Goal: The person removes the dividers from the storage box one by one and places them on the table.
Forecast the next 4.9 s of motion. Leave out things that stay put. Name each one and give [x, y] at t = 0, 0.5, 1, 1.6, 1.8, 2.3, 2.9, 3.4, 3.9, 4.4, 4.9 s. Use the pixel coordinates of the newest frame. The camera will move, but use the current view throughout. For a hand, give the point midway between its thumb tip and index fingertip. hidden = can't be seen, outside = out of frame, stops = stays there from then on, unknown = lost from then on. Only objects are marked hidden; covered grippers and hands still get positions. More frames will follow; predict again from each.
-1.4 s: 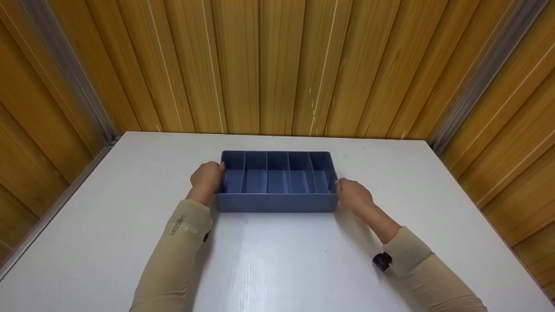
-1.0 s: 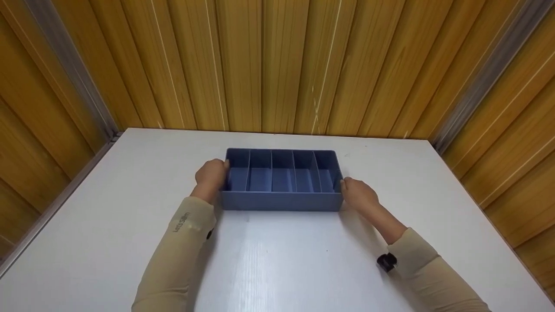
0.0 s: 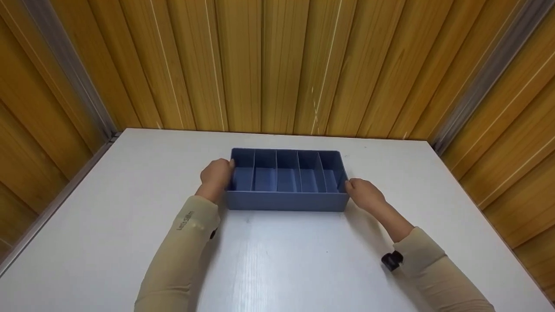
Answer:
right hand: [351, 192] [352, 192] [355, 175] [333, 175] [329, 177] [329, 179] [330, 178] [330, 178] [330, 176] stops

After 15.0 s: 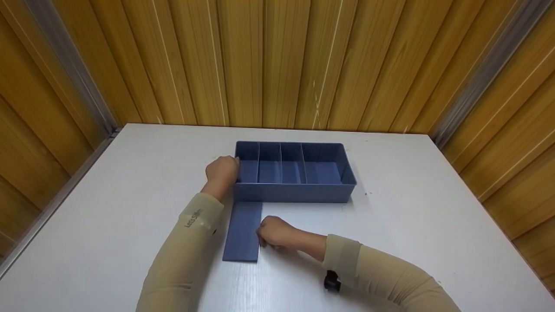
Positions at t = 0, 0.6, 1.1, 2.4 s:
right hand: [269, 243] [269, 241] [269, 240] [306, 169]

